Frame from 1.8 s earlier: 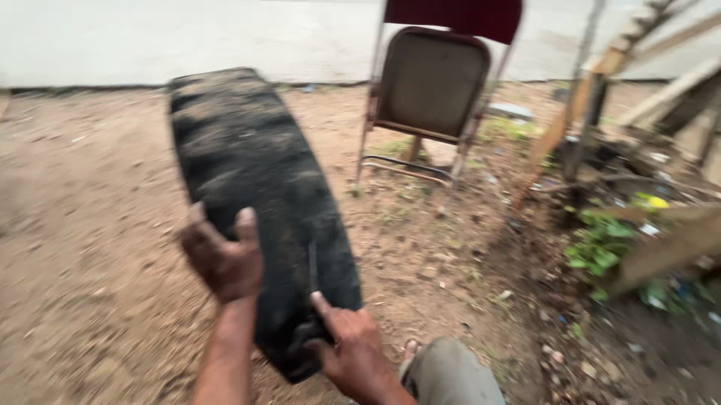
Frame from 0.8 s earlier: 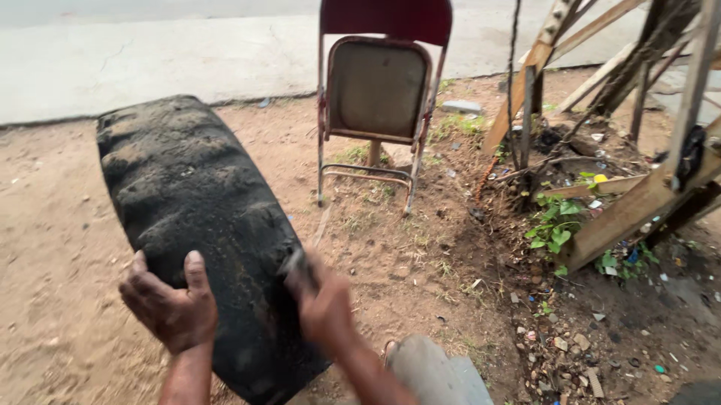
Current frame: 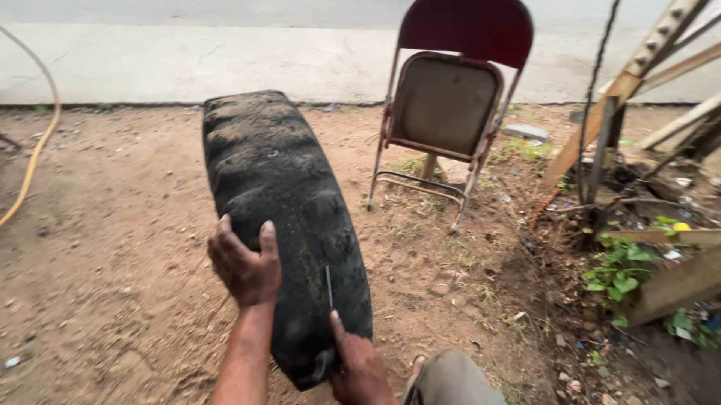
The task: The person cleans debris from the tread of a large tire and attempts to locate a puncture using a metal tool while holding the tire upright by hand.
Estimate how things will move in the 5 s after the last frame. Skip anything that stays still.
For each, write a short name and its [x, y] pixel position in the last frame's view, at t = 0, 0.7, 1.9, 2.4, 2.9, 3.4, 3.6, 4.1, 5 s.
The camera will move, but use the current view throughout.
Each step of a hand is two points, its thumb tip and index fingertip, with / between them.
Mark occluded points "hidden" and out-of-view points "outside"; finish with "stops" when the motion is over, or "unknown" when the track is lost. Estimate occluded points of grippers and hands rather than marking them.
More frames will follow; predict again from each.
metal T-handle tool with dark grip: [331, 315] [328, 317] [323, 294] [338, 313] [354, 287] [379, 305] [349, 344] [314, 351] [336, 338]
large worn black tire: [291, 231] [286, 227] [283, 232] [285, 227] [273, 228] [275, 228] [277, 229] [276, 224] [282, 228]
left hand: [269, 224]/[225, 216] [266, 218]/[221, 211] [258, 220]/[213, 212] [260, 218]/[216, 210] [253, 220]/[207, 213] [256, 219]/[211, 211] stops
right hand: [324, 355]/[337, 311] [310, 350]/[335, 293] [305, 331]/[329, 284] [315, 338]/[336, 274] [355, 296]/[349, 282] [379, 313]/[376, 303] [347, 367]/[353, 328] [278, 391]/[301, 383] [323, 368]/[331, 357]

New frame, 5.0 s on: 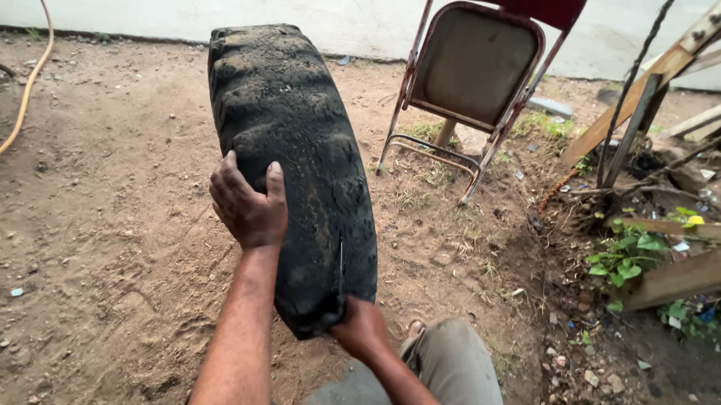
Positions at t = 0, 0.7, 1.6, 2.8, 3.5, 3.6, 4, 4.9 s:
metal T-handle tool with dark grip: [340, 290] [367, 289] [358, 271] [347, 270] [353, 243] [351, 222] [347, 200] [346, 231]
left hand: [275, 164]/[230, 152] [272, 165]/[226, 153] [273, 165]/[226, 152] [247, 195]/[226, 173] [249, 206]/[230, 179] [248, 208]/[229, 179] stops
right hand: [326, 316]/[335, 307] [345, 310]/[358, 283] [353, 293]/[355, 275] [349, 294]/[350, 274] [349, 262]/[349, 233] [341, 243]/[342, 220] [345, 220]/[342, 197] [336, 243]/[338, 221]

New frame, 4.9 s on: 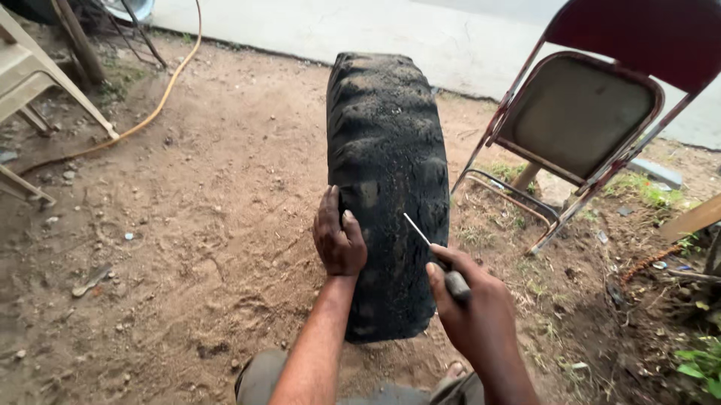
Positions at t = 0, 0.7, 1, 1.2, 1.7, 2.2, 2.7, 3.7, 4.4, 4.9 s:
metal T-handle tool with dark grip: [439, 255] [420, 280] [424, 294] [434, 292] [424, 296] [430, 299] [423, 323] [433, 298] [438, 265] [442, 263]
left hand: [346, 213]/[332, 187] [342, 210]/[330, 188] [346, 209]/[334, 188] [346, 208]/[334, 186] [344, 209]/[332, 188] [344, 204]/[333, 183] [343, 206]/[331, 185] [354, 205]/[328, 186] [363, 203]/[326, 179] [364, 202]/[326, 179]
right hand: [429, 264]/[433, 244] [416, 293]/[420, 275] [419, 304]/[422, 282] [426, 304]/[429, 276] [424, 311]/[424, 289] [424, 313]/[429, 292] [418, 338]/[421, 311] [433, 300]/[433, 304] [436, 247]/[451, 272] [459, 235]/[459, 269]

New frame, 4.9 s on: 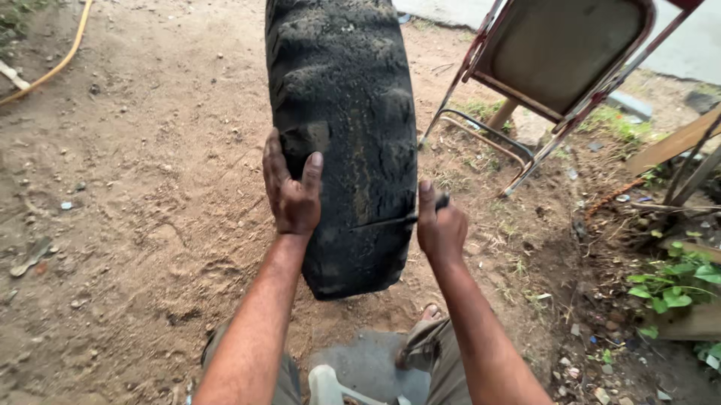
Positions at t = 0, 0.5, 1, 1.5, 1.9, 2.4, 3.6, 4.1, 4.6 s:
metal T-handle tool with dark grip: [410, 218] [383, 278] [342, 285] [406, 234] [401, 243] [400, 233] [392, 242] [390, 207] [366, 189]
left hand: [317, 157]/[272, 132] [313, 157]/[270, 137] [311, 156]/[268, 135] [316, 161]/[273, 138] [313, 156]/[270, 135] [310, 158]/[267, 137] [323, 248]/[295, 225] [327, 249]/[295, 222] [328, 259]/[296, 223]
right hand: [427, 187]/[428, 223] [384, 274]/[396, 287] [319, 293]/[346, 306] [414, 214]/[420, 235] [414, 230]/[413, 247] [409, 226]/[412, 236] [402, 238]/[400, 250] [395, 198]/[410, 192] [361, 150]/[388, 159]

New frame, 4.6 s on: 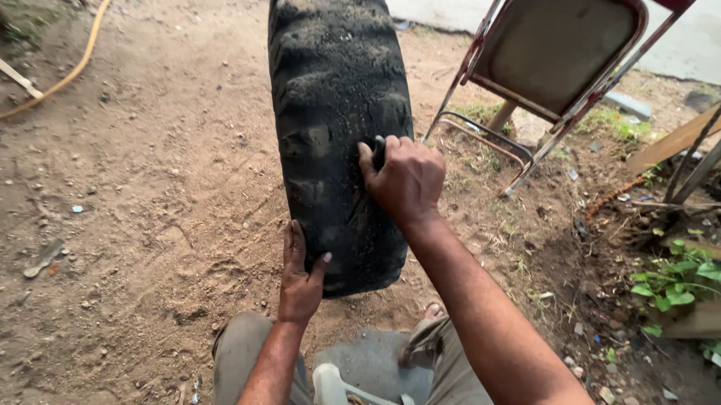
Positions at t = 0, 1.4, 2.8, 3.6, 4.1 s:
metal T-handle tool with dark grip: [365, 186] [403, 238] [396, 257] [389, 205] [371, 191]
left hand: [328, 257]/[295, 221] [319, 152]/[287, 123] [316, 151]/[288, 123] [312, 151]/[286, 124] [317, 154]/[290, 126]
right hand: [360, 146]/[387, 156] [418, 224]/[415, 248] [413, 250]/[405, 265] [388, 174]/[405, 192] [374, 144]/[396, 157]

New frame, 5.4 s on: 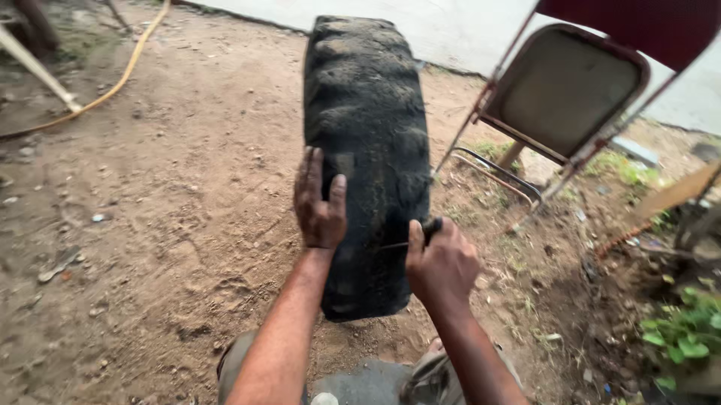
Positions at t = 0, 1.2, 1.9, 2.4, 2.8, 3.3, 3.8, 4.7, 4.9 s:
metal T-handle tool with dark grip: [408, 242] [413, 237] [414, 243] [406, 232] [408, 237] [409, 263] [411, 257] [411, 258] [382, 278]
right hand: [420, 230]/[435, 237] [430, 217]/[451, 209] [434, 226]/[448, 231] [420, 216]/[448, 202] [422, 227]/[444, 220] [422, 252]/[419, 264] [423, 251]/[424, 262] [418, 259]/[448, 240] [375, 292]/[409, 260]

